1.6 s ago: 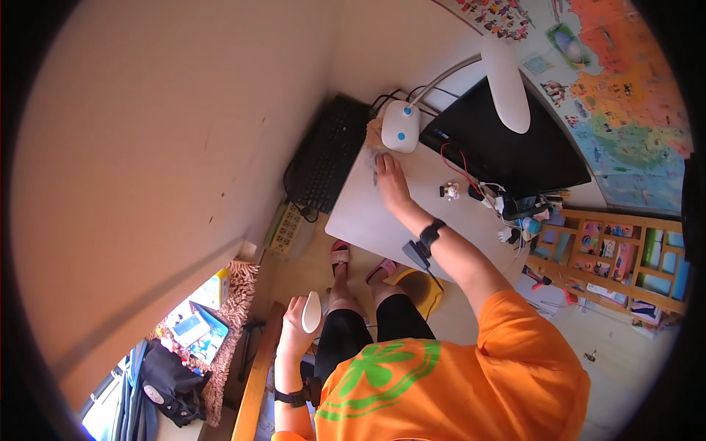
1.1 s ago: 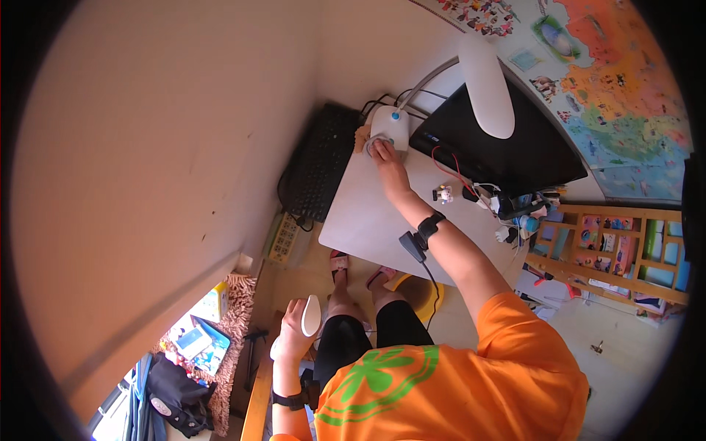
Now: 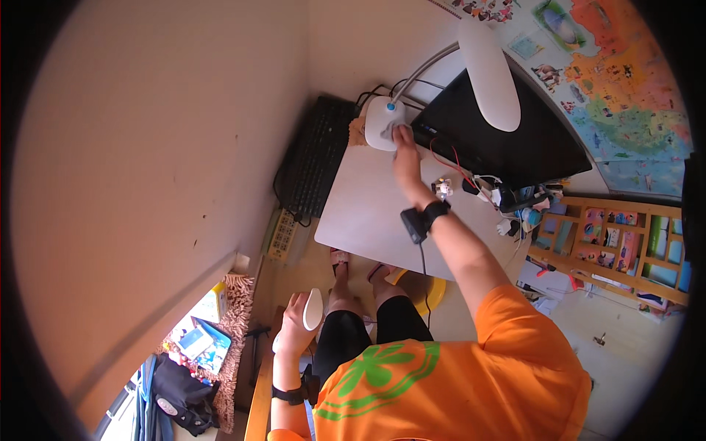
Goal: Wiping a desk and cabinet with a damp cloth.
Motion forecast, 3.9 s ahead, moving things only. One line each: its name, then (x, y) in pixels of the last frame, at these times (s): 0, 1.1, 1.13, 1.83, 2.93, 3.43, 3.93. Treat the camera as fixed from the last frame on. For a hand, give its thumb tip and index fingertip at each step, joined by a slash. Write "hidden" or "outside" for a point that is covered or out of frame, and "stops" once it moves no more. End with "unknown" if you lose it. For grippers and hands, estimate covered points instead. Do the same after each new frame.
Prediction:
gray cleaning cloth: (392, 132) (352, 202) (357, 186) (422, 159) (454, 222) (482, 222) (464, 209)
white spray bottle: (307, 316) (313, 316) (313, 315) (316, 317) (348, 291) (357, 288) (376, 287)
small white toy figurine: (442, 187) (442, 187) (442, 187) (442, 187) (448, 183) (405, 181) (405, 181)
left hand: (319, 313)/(315, 294) (322, 314)/(319, 297) (322, 313)/(319, 297) (325, 318)/(324, 297) (358, 292)/(360, 278) (366, 293)/(369, 279) (385, 291)/(387, 279)
right hand: (401, 153)/(396, 135) (341, 227)/(326, 214) (348, 211)/(336, 195) (409, 167)/(417, 151) (432, 223)/(439, 202) (464, 217)/(473, 201) (444, 206)/(453, 189)

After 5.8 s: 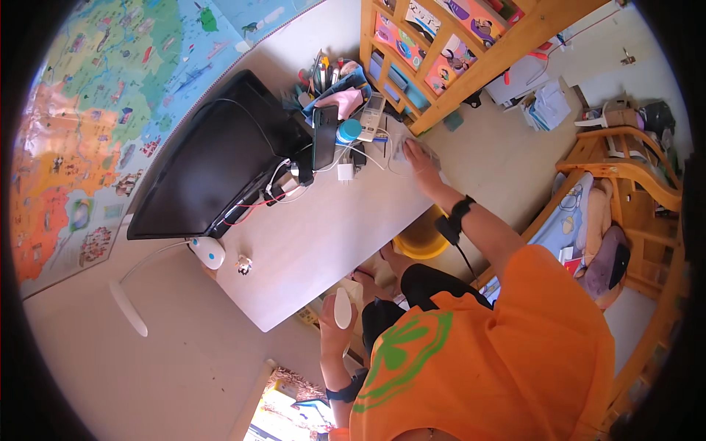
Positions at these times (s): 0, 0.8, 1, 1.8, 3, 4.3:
gray cleaning cloth: (404, 151) (406, 152) (433, 171) (428, 192) (409, 155) (392, 137)
white spray bottle: (342, 311) (347, 310) (346, 309) (320, 322) (344, 305) (347, 315)
left hand: (353, 306)/(345, 297) (359, 304)/(351, 294) (358, 305)/(350, 294) (333, 320)/(326, 307) (355, 304)/(347, 294) (359, 312)/(352, 301)
right hand: (413, 159)/(402, 143) (417, 163)/(408, 146) (432, 188)/(427, 170) (429, 204)/(427, 186) (415, 161)/(403, 148) (405, 148)/(393, 134)

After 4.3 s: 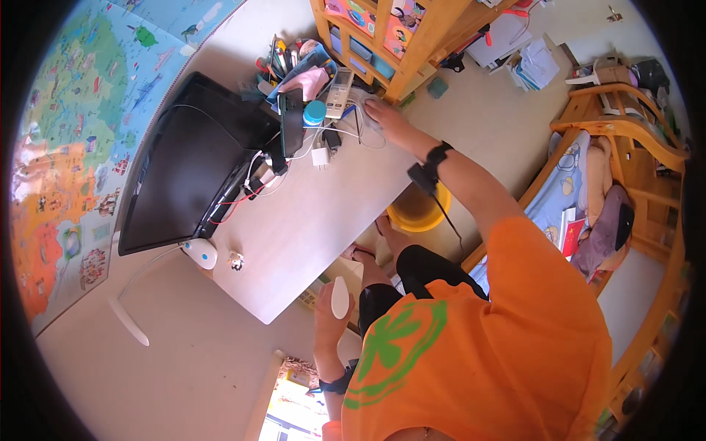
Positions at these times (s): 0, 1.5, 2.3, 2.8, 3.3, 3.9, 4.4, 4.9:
gray cleaning cloth: (367, 112) (410, 150) (417, 162) (405, 169) (311, 226) (336, 184) (313, 187) (268, 193)
white spray bottle: (339, 301) (334, 300) (333, 310) (313, 326) (316, 343) (314, 351) (312, 356) (315, 357)
left hand: (351, 296)/(343, 286) (345, 295)/(337, 284) (345, 305)/(336, 294) (324, 321)/(315, 310) (324, 340)/(315, 331) (323, 347)/(312, 336) (321, 351)/(307, 342) (323, 352)/(311, 343)
right hand: (383, 121)/(369, 109) (421, 157)/(406, 145) (396, 184)/(395, 164) (400, 186)/(395, 173) (302, 260)/(290, 251) (311, 195)/(309, 181) (308, 193)/(300, 180) (265, 200)/(258, 192)

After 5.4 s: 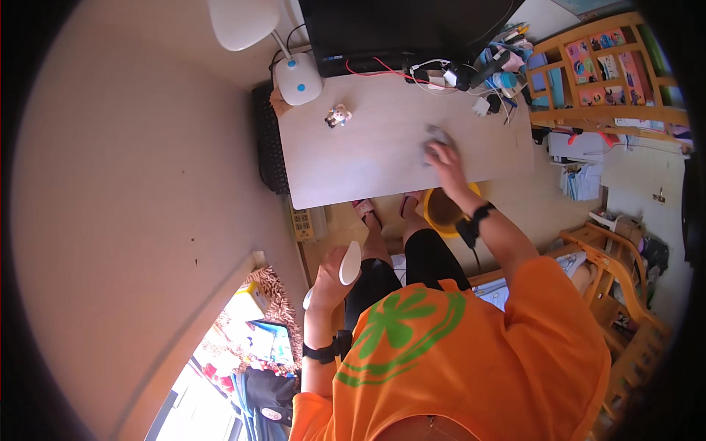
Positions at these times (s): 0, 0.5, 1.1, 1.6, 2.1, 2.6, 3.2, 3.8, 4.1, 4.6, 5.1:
gray cleaning cloth: (438, 142) (374, 147) (443, 164) (315, 179) (472, 162) (383, 172) (511, 172) (502, 178) (507, 198) (510, 191) (517, 182)
white spray bottle: (343, 270) (332, 278) (325, 271) (329, 285) (345, 256) (366, 250) (405, 225) (493, 189) (498, 178) stops
left hand: (358, 269)/(354, 248) (344, 273)/(337, 256) (336, 271)/(329, 251) (341, 282)/(332, 261) (359, 258)/(358, 236) (379, 254)/(378, 235) (415, 230)/(417, 212) (503, 194)/(506, 180) (512, 179)/(511, 168) stops
right hand: (438, 160)/(428, 148) (355, 177)/(344, 163) (441, 192)/(429, 182) (321, 207)/(304, 202) (465, 182)/(457, 169) (374, 205)/(361, 191) (498, 179)/(505, 166) (499, 179)/(505, 170) (513, 193)/(514, 187) (516, 188)/(518, 182) (522, 176)/(525, 172)

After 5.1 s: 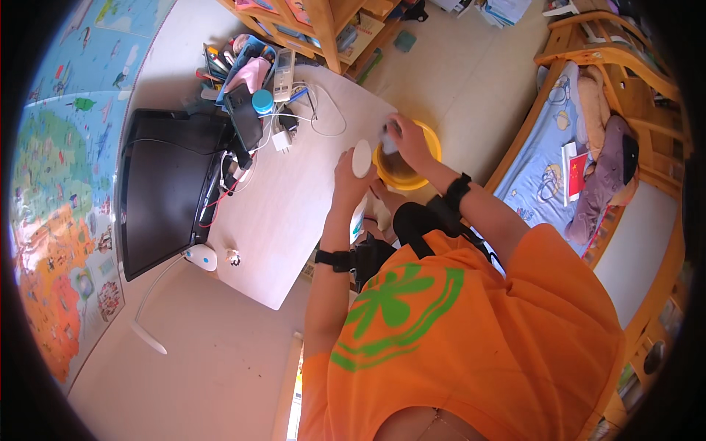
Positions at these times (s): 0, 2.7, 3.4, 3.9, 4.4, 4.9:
gray cleaning cloth: (390, 137) (475, 174) hidden hidden hidden hidden
white spray bottle: (360, 176) (254, 224) stops
left hand: (373, 165)/(363, 149) (373, 334)/(375, 329) (422, 316)/(426, 309) (440, 299)/(442, 288) (356, 341)/(362, 338) (434, 374)/(439, 377)
right hand: (390, 126)/(391, 117) (472, 175)/(462, 170) (482, 191)/(457, 177) (468, 178)/(443, 162) (435, 216)/(421, 208) (487, 233)/(481, 228)

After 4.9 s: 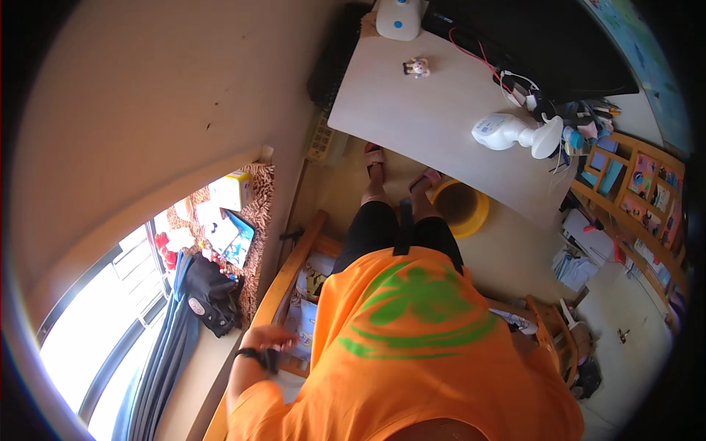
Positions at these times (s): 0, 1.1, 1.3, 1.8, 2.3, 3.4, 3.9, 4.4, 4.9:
gray cleaning cloth: hidden (478, 225) (467, 221) (534, 228) (564, 184) (566, 175) (566, 186) (549, 210) (548, 217)
left hand: (295, 335)/(295, 342) (358, 217)/(353, 220) (377, 194)/(375, 196) (406, 186)/(413, 180) (429, 181)/(433, 177) (422, 189)/(425, 184) (420, 183)/(423, 182) (425, 157)/(434, 149) (430, 154)/(439, 147)
right hand: (476, 318)/(473, 311) (471, 222)/(463, 222) (458, 213)/(454, 218) (543, 234)/(552, 226) (559, 185)/(562, 177) (564, 180)/(567, 166) (560, 187)/(563, 177) (539, 202)/(542, 194) (533, 206)/(538, 202)

